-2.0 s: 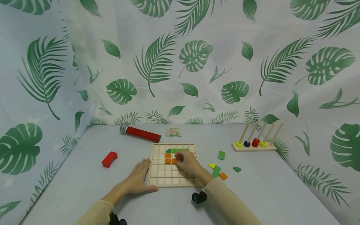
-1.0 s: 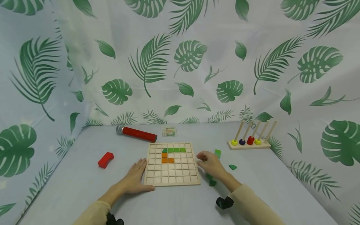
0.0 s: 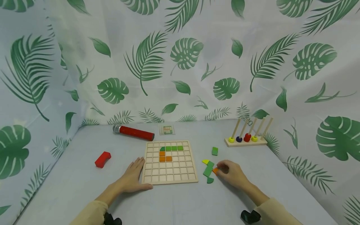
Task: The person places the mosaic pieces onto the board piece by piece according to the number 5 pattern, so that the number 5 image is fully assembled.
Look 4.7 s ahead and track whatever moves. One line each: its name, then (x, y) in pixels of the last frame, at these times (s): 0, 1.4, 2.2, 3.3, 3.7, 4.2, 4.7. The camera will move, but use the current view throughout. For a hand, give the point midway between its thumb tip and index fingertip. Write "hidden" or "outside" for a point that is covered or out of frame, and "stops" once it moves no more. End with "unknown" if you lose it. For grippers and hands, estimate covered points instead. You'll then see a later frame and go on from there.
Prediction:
orange square tile: (216, 171) (212, 159) (191, 155) (175, 159) stops
right hand: (222, 168) (217, 157) (197, 153) (181, 156) (182, 155) (194, 154) (208, 155)

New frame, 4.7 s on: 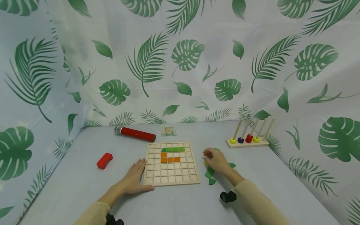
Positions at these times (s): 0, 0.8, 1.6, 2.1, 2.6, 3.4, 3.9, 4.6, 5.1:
yellow quarter-circle tile: (206, 164) (207, 163) (205, 161) (199, 158) (187, 158) (182, 159) stops
right hand: (210, 156) (213, 162) (209, 160) (204, 157) (192, 157) (186, 158) (187, 157) (203, 151) (220, 151)

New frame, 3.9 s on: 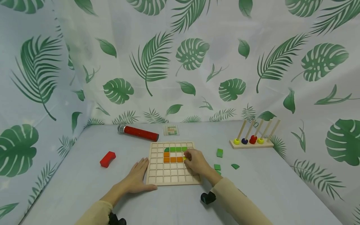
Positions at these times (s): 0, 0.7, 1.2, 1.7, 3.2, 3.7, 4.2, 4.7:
green square tile: (219, 154) (220, 154) (220, 154) (220, 154) (206, 156) (192, 161) (187, 165) (187, 165)
right hand: (190, 157) (206, 151) (224, 152) (226, 153) (213, 154) (199, 159) (193, 163) (193, 162)

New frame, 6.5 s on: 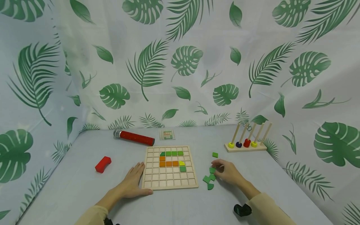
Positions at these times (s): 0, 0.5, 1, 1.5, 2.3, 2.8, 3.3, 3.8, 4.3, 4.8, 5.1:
green square tile: (213, 170) (213, 170) (212, 165) (196, 168) (184, 173) stops
right hand: (219, 168) (217, 168) (217, 163) (202, 165) (189, 171) (188, 172) (188, 172) (189, 171) (204, 164) (211, 172) (214, 182)

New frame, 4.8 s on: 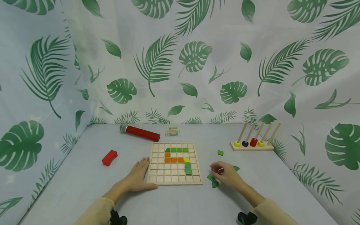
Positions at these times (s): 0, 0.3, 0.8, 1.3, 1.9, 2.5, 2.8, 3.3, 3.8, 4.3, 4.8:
green quarter-circle tile: (215, 184) (215, 184) (214, 185) (207, 178) (188, 177) stops
right hand: (217, 170) (219, 180) (218, 184) (211, 176) (193, 175) (191, 176) (193, 176) (192, 176) (202, 170) (218, 172) (223, 173)

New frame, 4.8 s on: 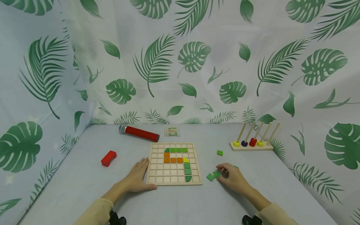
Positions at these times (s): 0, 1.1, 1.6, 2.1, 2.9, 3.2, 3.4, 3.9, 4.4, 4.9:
green square tile: (216, 174) (192, 175) (182, 177) stops
green square tile: (210, 177) (210, 177) (210, 177) (210, 177) (210, 177) (210, 177) (210, 177) (210, 177) (209, 174) (194, 172)
right hand: (222, 172) (198, 172) (188, 174) (187, 176) (190, 173) (204, 168) (212, 170) (215, 175) (215, 171) (200, 169)

